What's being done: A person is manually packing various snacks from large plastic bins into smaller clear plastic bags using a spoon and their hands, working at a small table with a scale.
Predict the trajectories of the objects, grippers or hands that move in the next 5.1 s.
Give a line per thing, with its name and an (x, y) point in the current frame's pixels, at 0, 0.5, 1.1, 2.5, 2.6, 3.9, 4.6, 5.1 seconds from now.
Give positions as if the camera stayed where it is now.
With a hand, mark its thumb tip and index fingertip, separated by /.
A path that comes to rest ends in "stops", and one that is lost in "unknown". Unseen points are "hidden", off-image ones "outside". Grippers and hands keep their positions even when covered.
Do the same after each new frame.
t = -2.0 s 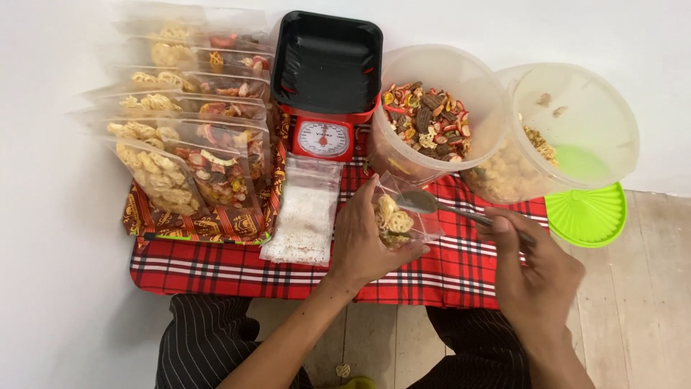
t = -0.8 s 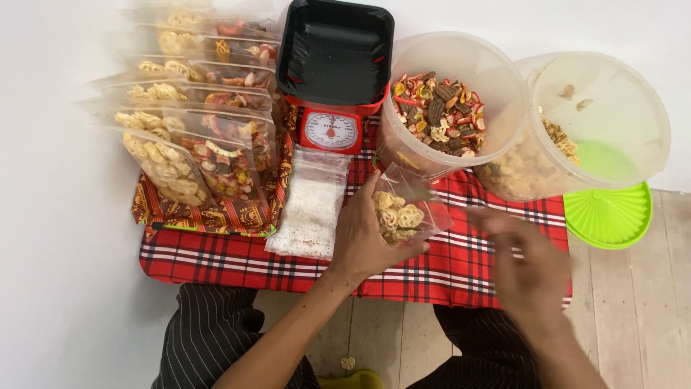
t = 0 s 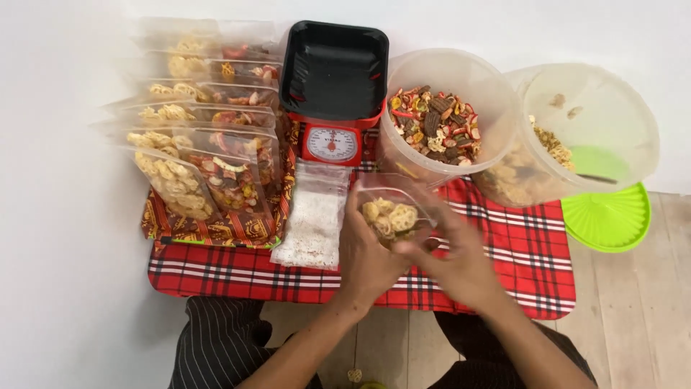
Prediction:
clear zip bag of wheel-shaped snacks with a green leaf: (392, 218) (391, 253) (384, 264) (389, 266) (388, 263) (373, 254) (364, 223) (374, 216)
left hand: (426, 247)/(356, 186) (397, 224)/(390, 196) (378, 219)/(378, 212) (368, 211)/(393, 219) (349, 211)/(383, 222) (389, 302)/(360, 228) (341, 210)/(338, 194) (363, 199)/(361, 185)
right hand: (397, 246)/(412, 187) (408, 225)/(400, 200) (395, 238)/(390, 224) (414, 213)/(405, 209) (418, 214)/(408, 211) (396, 222)/(400, 222) (388, 200)/(384, 189) (399, 195)/(397, 200)

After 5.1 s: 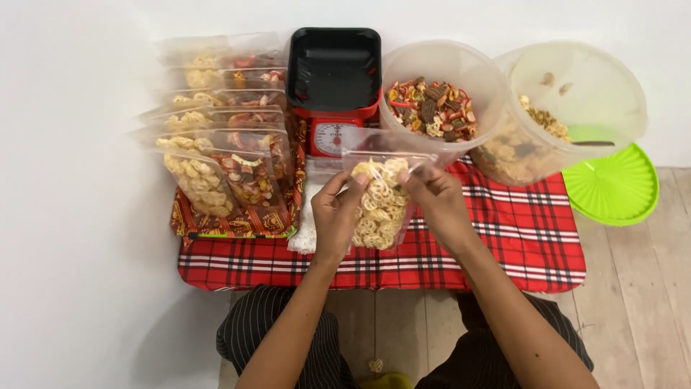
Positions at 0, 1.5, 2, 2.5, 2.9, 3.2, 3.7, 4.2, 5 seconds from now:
clear zip bag of wheel-shaped snacks with a green leaf: (380, 194) (412, 161) (411, 149) (409, 147) (411, 147) (409, 142) (400, 137) (391, 147) (381, 178)
left hand: (368, 179)/(366, 168) (425, 220)/(425, 179) (419, 213)/(419, 189) (420, 210)/(422, 195) (409, 200)/(413, 198) (410, 210)/(412, 193) (406, 204)/(408, 198) (399, 174)/(379, 199) (356, 149)/(359, 136)
right hand: (402, 175)/(401, 180) (403, 177)/(412, 143) (407, 166)/(408, 148) (406, 177)/(402, 155) (407, 179)/(404, 155) (410, 177)/(412, 168) (408, 203)/(402, 170) (394, 201)/(390, 163) unknown

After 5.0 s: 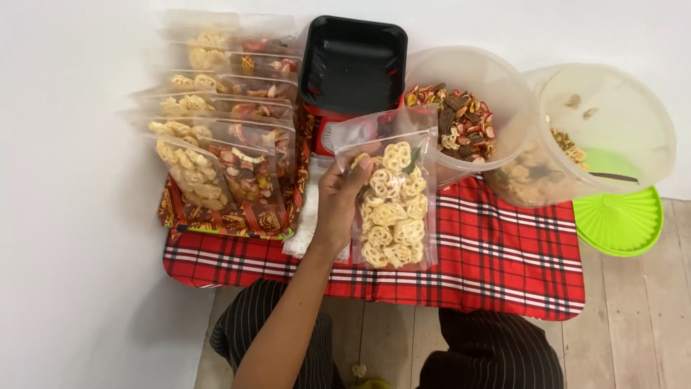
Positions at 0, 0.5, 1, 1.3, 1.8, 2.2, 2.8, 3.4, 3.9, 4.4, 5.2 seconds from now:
clear zip bag of wheel-shaped snacks with a green leaf: (392, 194) (394, 197) (393, 196) (401, 200) (402, 203) (402, 203) (403, 216) (403, 222) (381, 208) (375, 104) outside
left hand: (368, 161)/(373, 145) (374, 168)/(380, 153) (377, 168)/(382, 153) (385, 176)/(397, 161) (412, 193)/(400, 164) (395, 181)/(396, 173) (394, 175)/(407, 163) (392, 181)/(409, 179) (341, 161)/(353, 147) (373, 143)/(345, 94) (369, 2)/outside

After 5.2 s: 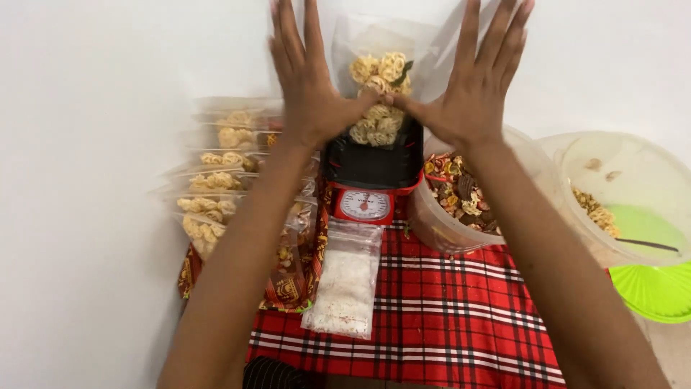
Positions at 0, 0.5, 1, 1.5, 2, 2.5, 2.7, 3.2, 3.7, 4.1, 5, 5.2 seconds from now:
clear zip bag of wheel-shaped snacks with a green leaf: (378, 86) (378, 88) (378, 89) (374, 84) (375, 75) (251, 164) (209, 246) (208, 263) (198, 270) stops
empty clear zip bag: hidden hidden hidden hidden hidden hidden hidden hidden hidden (340, 296) (427, 279) (435, 272)

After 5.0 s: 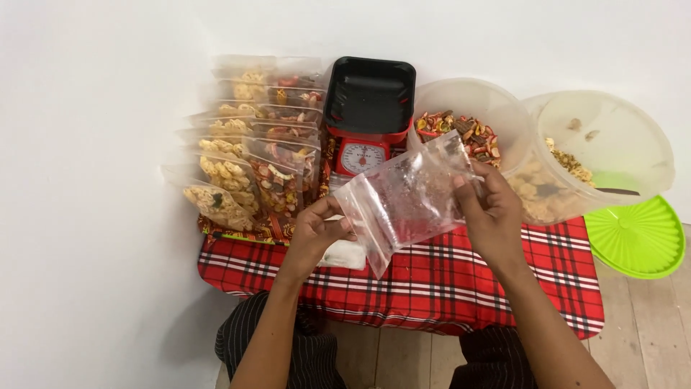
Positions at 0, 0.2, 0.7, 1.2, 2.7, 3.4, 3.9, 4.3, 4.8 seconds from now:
metal spoon: (607, 190) (607, 190) (607, 190) (607, 190) (607, 190) (607, 190) (607, 190) (616, 160) (631, 114)
empty clear zip bag: (408, 201) (415, 196) (372, 222) (389, 220) (418, 221) (431, 241) (439, 248) (444, 230) (422, 212)
left hand: (352, 220)/(358, 210) (356, 216)/(368, 210) (373, 225)/(374, 231) (422, 231)/(397, 246) (426, 252)/(414, 263) (453, 273)/(430, 196) (451, 276)/(440, 208) (462, 276)/(432, 186) (449, 241)/(408, 171)
right hand: (462, 182)/(463, 163) (479, 178)/(479, 160) (419, 214)/(430, 185) (409, 256)/(402, 222) (441, 219)/(429, 205) (428, 247)/(434, 226) (448, 248)/(446, 243) (595, 165)/(612, 150) (654, 118)/(645, 118)

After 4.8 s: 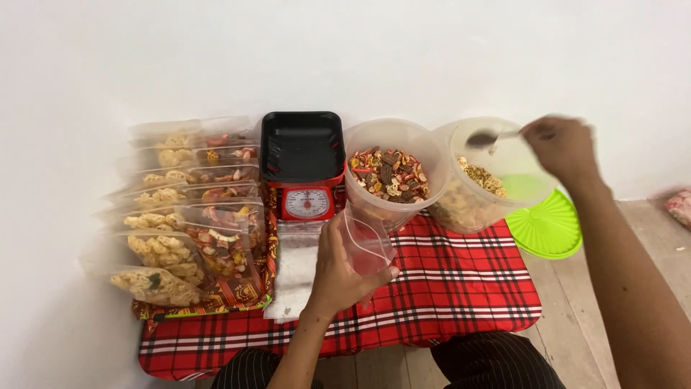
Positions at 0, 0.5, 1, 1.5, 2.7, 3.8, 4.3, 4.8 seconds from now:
metal spoon: (510, 134) (426, 135) (393, 157) (415, 155) (406, 173) (416, 170) (403, 184) (413, 179)
empty clear zip bag: (366, 249) (359, 245) (352, 241) (353, 233) (357, 232) (361, 238) (356, 223) (355, 228)
left hand: (395, 272)/(346, 211) (392, 275)/(336, 205) (381, 265)/(327, 202) (384, 256)/(328, 203) (387, 254)/(329, 204) (390, 246)/(331, 211) (383, 241)/(327, 201) (386, 245)/(329, 201)
right hand: (526, 135)/(520, 135) (429, 130)/(427, 128) (397, 147)/(395, 148) (423, 146)/(422, 145) (405, 168)/(405, 166) (437, 154)/(431, 160) (418, 172)/(415, 173) (433, 175)/(433, 172)

